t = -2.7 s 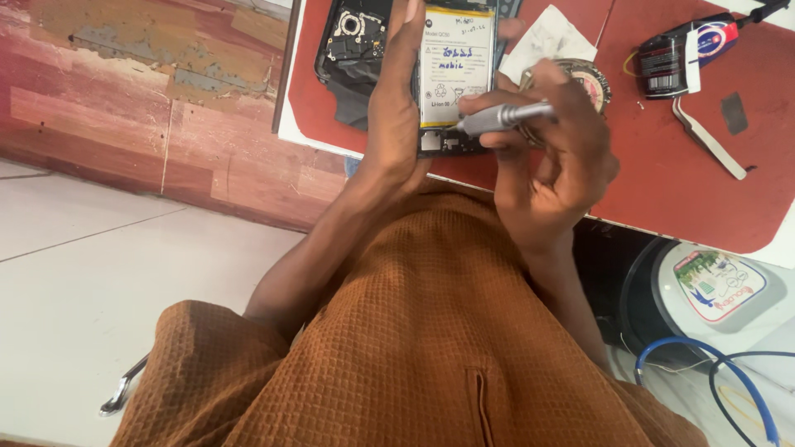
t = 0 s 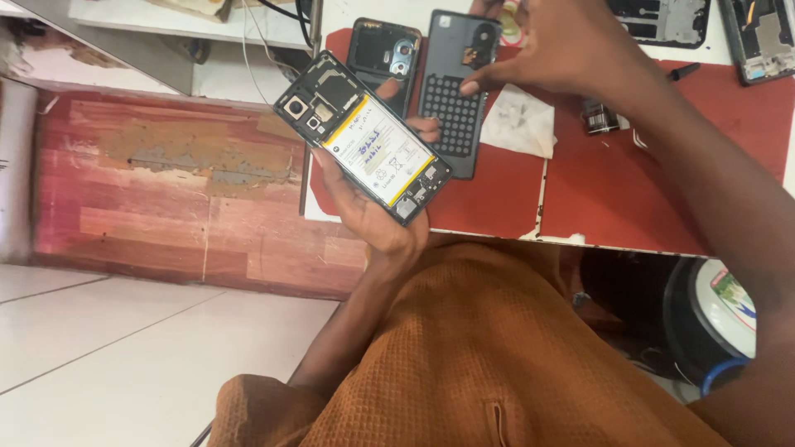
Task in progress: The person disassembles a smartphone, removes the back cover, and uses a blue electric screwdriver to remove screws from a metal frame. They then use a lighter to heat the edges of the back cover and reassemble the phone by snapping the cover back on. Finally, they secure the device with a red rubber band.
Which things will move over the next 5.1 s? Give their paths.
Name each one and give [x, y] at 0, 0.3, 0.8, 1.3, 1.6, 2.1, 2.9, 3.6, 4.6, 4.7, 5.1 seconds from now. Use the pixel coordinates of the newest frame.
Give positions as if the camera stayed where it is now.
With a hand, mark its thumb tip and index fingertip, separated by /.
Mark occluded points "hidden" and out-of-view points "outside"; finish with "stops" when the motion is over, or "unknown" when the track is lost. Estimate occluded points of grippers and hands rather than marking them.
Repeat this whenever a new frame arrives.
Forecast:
opened smartphone with white battery: [363, 138] [346, 148] [484, 138] [492, 137] [492, 137] [478, 121] hidden hidden hidden hidden hidden
gray phone panel with dot grid: [456, 93] [574, 65] [710, 153] [596, 179] [628, 160] [580, 182] [516, 150] [516, 150] [525, 155] [529, 156] [524, 171]
left hand: [311, 154]/[356, 93] [321, 186]/[322, 100] [475, 108]/[450, 60] [512, 170]/[488, 102] [512, 189]/[495, 113] [491, 179]/[456, 52] [498, 140]/[505, 97] [463, 143]/[467, 117] [530, 234]/[518, 80] [533, 239]/[532, 83] [546, 253]/[549, 109]
right hand: [466, 94]/[489, 17] [622, 68]/[630, 43] [749, 122]/[717, 144] [620, 151]/[604, 160] [658, 133]/[633, 146] [607, 144]/[603, 130] [694, 163]/[684, 160] [725, 129]/[725, 117] [575, 141]/[628, 80] [545, 149]/[600, 81] [548, 168]/[562, 125]

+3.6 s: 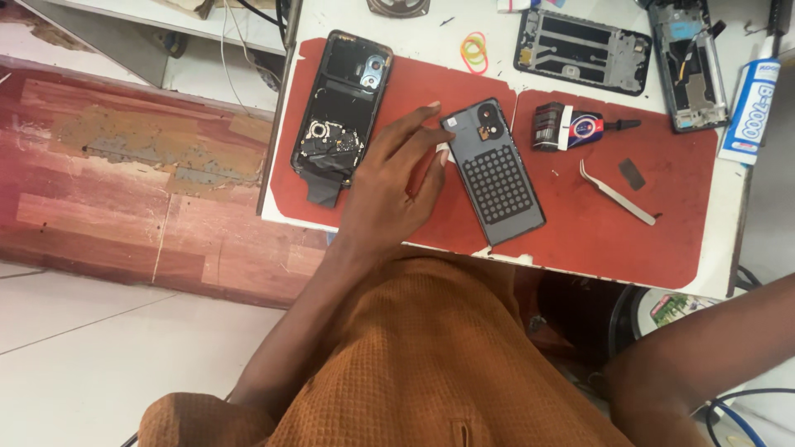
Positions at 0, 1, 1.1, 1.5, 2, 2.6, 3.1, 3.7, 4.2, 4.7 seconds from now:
gray phone panel with dot grid: [493, 171] [499, 175] [502, 176] [497, 190] [459, 128] stops
black phone back cover: [343, 109] [343, 109] [343, 109] [343, 109] [343, 109] [351, 107] [358, 107] [360, 118] [354, 120] [351, 128]
thin black phone frame: [343, 109] [343, 109] [343, 109] [343, 109] [343, 109] [351, 107] [353, 107] [338, 101] [339, 114] [320, 83]
phone board shield with black foil: [328, 149] [328, 149] [328, 149] [328, 149] [328, 149] [339, 143] hidden hidden [314, 147] [303, 135]
black glue bottle with red and blue label: [571, 128] [571, 128] [571, 128] [571, 128] [571, 128] [591, 116] [585, 135] stops
left hand: [441, 159]/[446, 134] [501, 252]/[496, 103] [503, 257]/[509, 107] [514, 271]/[524, 134] [378, 140]/[323, 58] [370, 151]/[334, 86] [370, 147]/[342, 84] [343, 127]/[334, 95] [348, 132]/[344, 102] [302, 98]/[315, 108]
right hand: [679, 164]/[680, 154] [546, 165]/[596, 112] [518, 171]/[571, 111] [521, 189]/[535, 149] [485, 121]/[510, 79] [480, 124]/[497, 99] [389, 177]/[378, 137] [378, 168]/[384, 139] [374, 164]/[373, 134] [367, 150]/[376, 129]

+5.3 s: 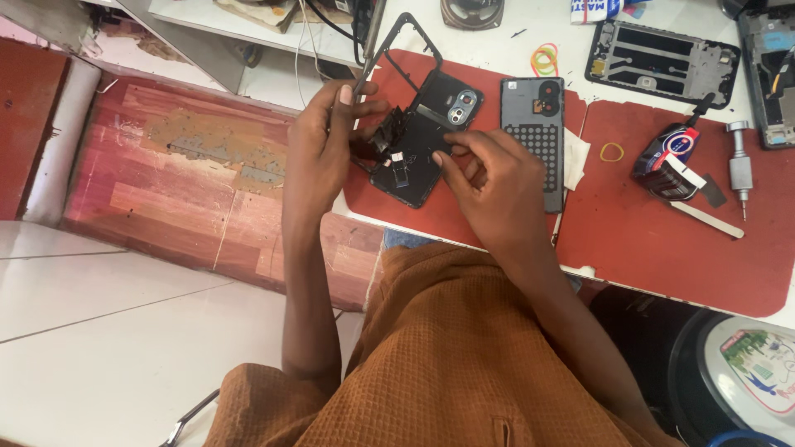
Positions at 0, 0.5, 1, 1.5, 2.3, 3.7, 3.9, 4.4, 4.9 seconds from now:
thin black phone frame: [389, 89] [392, 92] [403, 100] [434, 79] [372, 63] [444, 134] [434, 126] [469, 157] [494, 207]
phone board shield with black foil: [383, 134] [383, 138] [407, 151] [417, 148] [464, 119] hidden [385, 170] stops
blue electric rotary tool: hidden hidden hidden hidden hidden hidden [715, 15] [511, 348] [510, 358]
left hand: [344, 85]/[372, 89] [352, 95]/[374, 93] [365, 103]/[383, 102] [384, 103]/[407, 99] [333, 84]/[356, 70] [393, 113]/[448, 119] [387, 107]/[436, 124] [442, 128]/[503, 155] [483, 167]/[546, 203]
right hand: [438, 161]/[450, 140] [446, 158]/[468, 166] [448, 159]/[461, 165] [438, 166]/[452, 150] [491, 138]/[499, 134] unknown

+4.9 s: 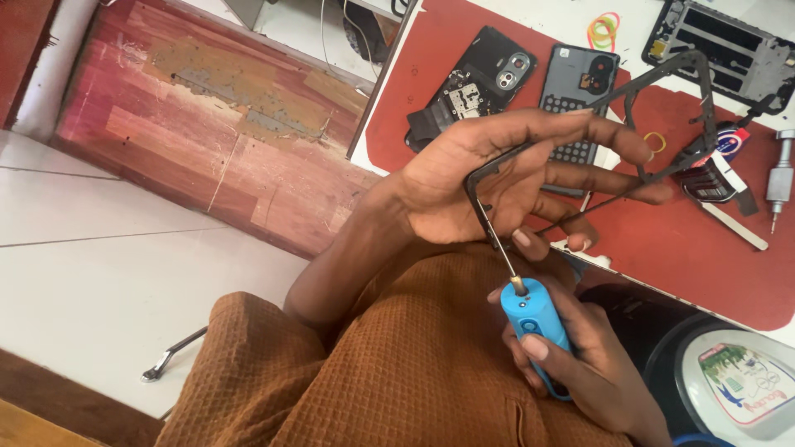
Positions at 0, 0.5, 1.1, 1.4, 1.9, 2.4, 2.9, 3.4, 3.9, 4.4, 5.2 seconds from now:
thin black phone frame: [594, 151] [601, 141] [586, 91] [588, 110] [606, 156] [628, 172] [623, 169] [614, 175] stops
left hand: [571, 113]/[628, 164] [560, 98]/[606, 140] [527, 67]/[589, 94] [546, 89]/[600, 125] [573, 117]/[625, 163] [589, 142]/[638, 193] [578, 135]/[638, 185] [574, 135]/[633, 192] [578, 138]/[639, 195] [577, 144]/[636, 198] [577, 146]/[635, 193]

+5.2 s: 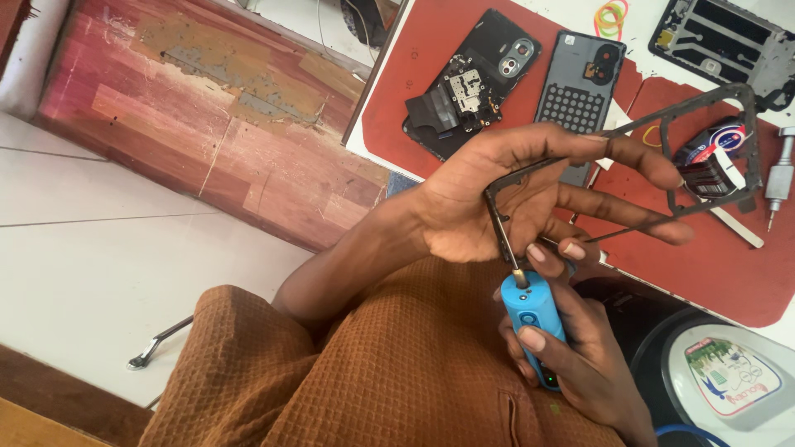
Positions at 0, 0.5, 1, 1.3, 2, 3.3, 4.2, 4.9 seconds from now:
thin black phone frame: [625, 175] [623, 150] [621, 150] [604, 151] [609, 142] [493, 74] [528, 78] [552, 93]
blue electric rotary tool: [534, 323] [541, 325] [539, 321] [553, 317] [572, 297] [559, 309] [565, 298] [575, 280]
left hand: [588, 142]/[646, 193] [583, 128]/[636, 180] [566, 105]/[639, 165] [556, 104]/[631, 163] [561, 121]/[640, 162] [471, 108]/outside [489, 89]/[560, 19] [515, 121]/[614, 50]
right hand: [523, 325]/[503, 288] [529, 329]/[507, 294] [529, 325]/[507, 293] [541, 318]/[521, 272] [558, 296]/[541, 265] [544, 309]/[527, 279] [549, 299]/[537, 265] [561, 280]/[549, 249]

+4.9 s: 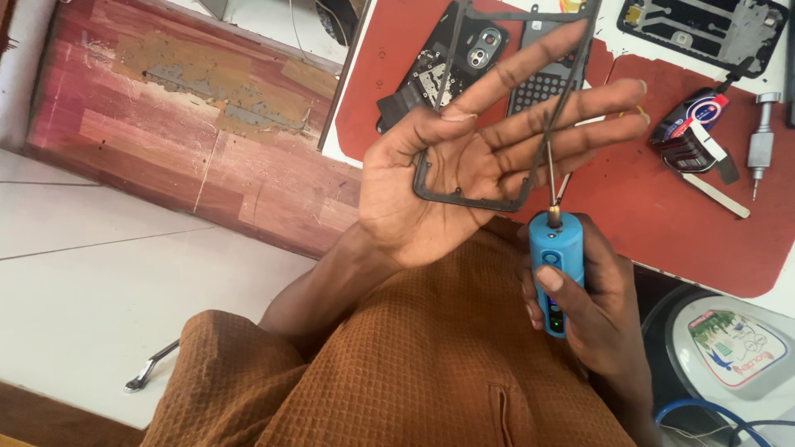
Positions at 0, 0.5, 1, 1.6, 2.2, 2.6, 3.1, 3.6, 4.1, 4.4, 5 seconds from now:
thin black phone frame: [503, 81] [474, 96] [422, 88] [444, 93] [511, 107] [535, 121] [557, 134] [563, 145] [581, 164] [571, 169] [575, 174]
blue electric rotary tool: [556, 266] [604, 276] [608, 288] [596, 277] [586, 286] [547, 273] [583, 246] [600, 229] [646, 214] [642, 214] [668, 199]
left hand: [464, 114]/[564, 30] [539, 170]/[489, 1] [534, 139]/[523, 45] [545, 144]/[551, 93] [437, 58]/[564, 69] [497, 118]/[567, 107] [521, 173]/[562, 173] [528, 166]/[585, 152] [541, 179]/[598, 161] [549, 188]/[594, 156] [540, 165]/[608, 154]
right hand: [542, 266]/[530, 237] [584, 283]/[576, 236] [585, 296]/[584, 256] [574, 281]/[572, 247] [558, 298]/[567, 248] [525, 288]/[536, 232] [551, 259]/[570, 214] [560, 240]/[587, 198] [606, 217]/[640, 156] [604, 219]/[633, 161] [628, 198]/[657, 163]

